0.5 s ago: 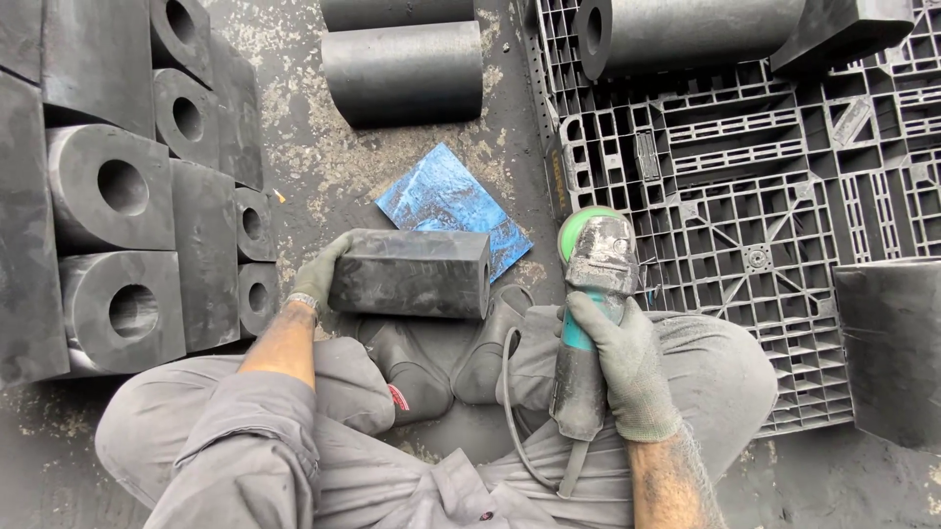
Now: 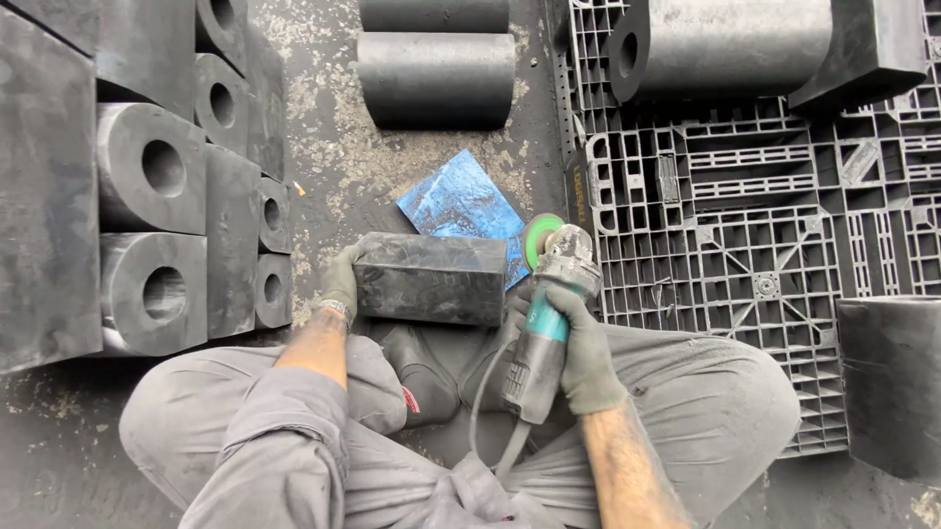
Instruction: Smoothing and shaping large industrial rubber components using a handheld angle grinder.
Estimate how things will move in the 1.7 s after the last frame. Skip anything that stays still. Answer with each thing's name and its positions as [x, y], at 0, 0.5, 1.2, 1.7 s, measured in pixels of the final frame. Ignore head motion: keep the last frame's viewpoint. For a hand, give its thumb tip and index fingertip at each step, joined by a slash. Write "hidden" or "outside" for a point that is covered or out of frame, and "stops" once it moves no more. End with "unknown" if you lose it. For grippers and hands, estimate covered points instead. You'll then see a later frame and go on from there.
teal angle grinder: [550, 316] [567, 286] [677, 219] [653, 223]
right hand: [551, 293]/[525, 294] [580, 276]/[553, 266] [651, 243]/[708, 207] [621, 249]/[668, 214]

